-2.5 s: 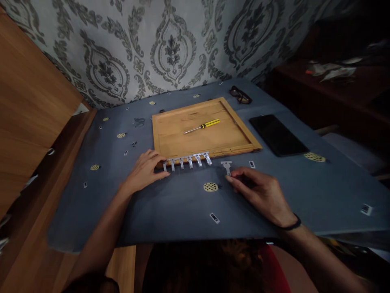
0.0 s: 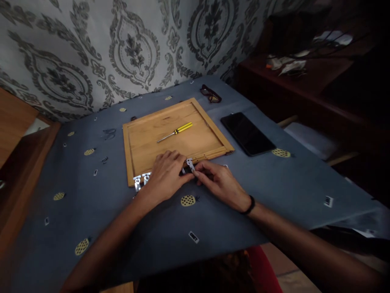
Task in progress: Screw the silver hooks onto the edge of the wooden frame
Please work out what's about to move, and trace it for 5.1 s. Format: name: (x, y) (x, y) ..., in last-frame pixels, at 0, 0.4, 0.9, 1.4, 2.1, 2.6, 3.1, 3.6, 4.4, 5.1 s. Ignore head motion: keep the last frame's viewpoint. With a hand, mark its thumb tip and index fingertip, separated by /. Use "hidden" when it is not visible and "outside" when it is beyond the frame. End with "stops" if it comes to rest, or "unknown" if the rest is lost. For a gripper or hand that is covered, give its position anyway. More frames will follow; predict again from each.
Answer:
right hand: (194, 172)/(195, 177) (193, 171)/(195, 176) (193, 172)/(194, 177) (194, 171)/(194, 176) (201, 178)/(193, 174) (199, 185)/(190, 183) (201, 185)/(192, 186) (202, 184)/(193, 182) (201, 180)/(190, 168) (201, 181)/(190, 168)

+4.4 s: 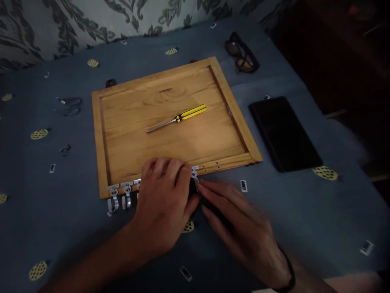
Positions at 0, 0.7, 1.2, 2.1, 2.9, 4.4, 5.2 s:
left hand: (191, 185)/(192, 174) (190, 184)/(191, 173) (191, 183)/(190, 172) (191, 184)/(191, 173) (194, 186)/(191, 174) (91, 170)/(101, 160) (42, 132)/(43, 129)
right hand: (206, 205)/(193, 188) (206, 207)/(193, 190) (206, 208)/(193, 191) (206, 207)/(193, 190) (215, 198)/(200, 182) (207, 182)/(188, 171) (213, 181)/(188, 172)

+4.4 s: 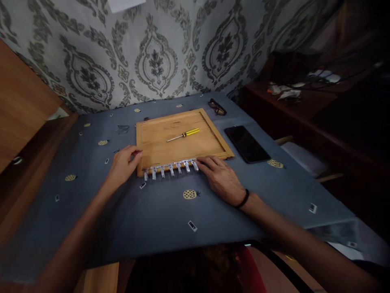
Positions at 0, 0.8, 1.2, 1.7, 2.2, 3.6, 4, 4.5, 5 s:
small screw: hidden hidden hidden (116, 150) (121, 146) (195, 158) (195, 158) hidden hidden
left hand: (141, 153)/(143, 152) (107, 140)/(106, 139) (114, 146)/(114, 145) (114, 151)/(115, 153) (120, 146)/(120, 147) (194, 158)/(193, 160) (194, 159)/(192, 161) (173, 147)/(174, 149) (158, 185)/(156, 167)

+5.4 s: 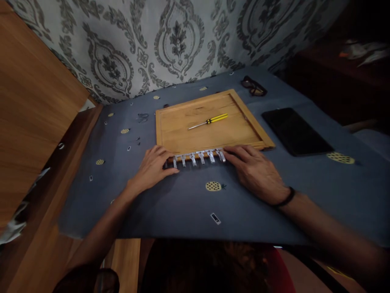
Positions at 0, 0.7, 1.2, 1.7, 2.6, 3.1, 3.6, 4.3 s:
yellow and black screwdriver: (208, 121) (208, 121) (208, 121) (208, 121) (208, 121) (208, 121) (211, 120) (204, 140)
left hand: (178, 170)/(175, 159) (175, 168)/(167, 153) (210, 168)/(201, 156) (225, 161)/(213, 153) (224, 162)/(213, 154) (221, 153)/(211, 144) (213, 122)/(212, 121) (206, 141)/(198, 135)

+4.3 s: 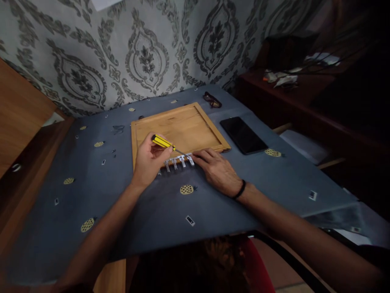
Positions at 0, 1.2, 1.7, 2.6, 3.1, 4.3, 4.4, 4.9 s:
yellow and black screwdriver: (171, 147) (171, 149) (173, 149) (180, 144) (181, 142) stops
left hand: (173, 148)/(166, 143) (172, 151)/(166, 146) (174, 151)/(168, 146) (182, 144)/(176, 141) (183, 143)/(177, 139) (187, 140)/(184, 139) (189, 140)/(185, 139) (184, 139)/(188, 119)

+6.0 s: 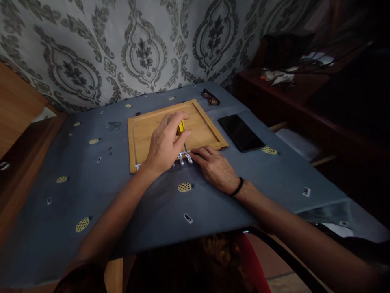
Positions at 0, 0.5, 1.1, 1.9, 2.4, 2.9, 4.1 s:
left hand: (186, 131)/(190, 120) (191, 129)/(190, 119) (187, 129)/(191, 118) (183, 130)/(191, 116) (181, 128)/(188, 112) (182, 129)/(190, 115) (186, 132)/(198, 119)

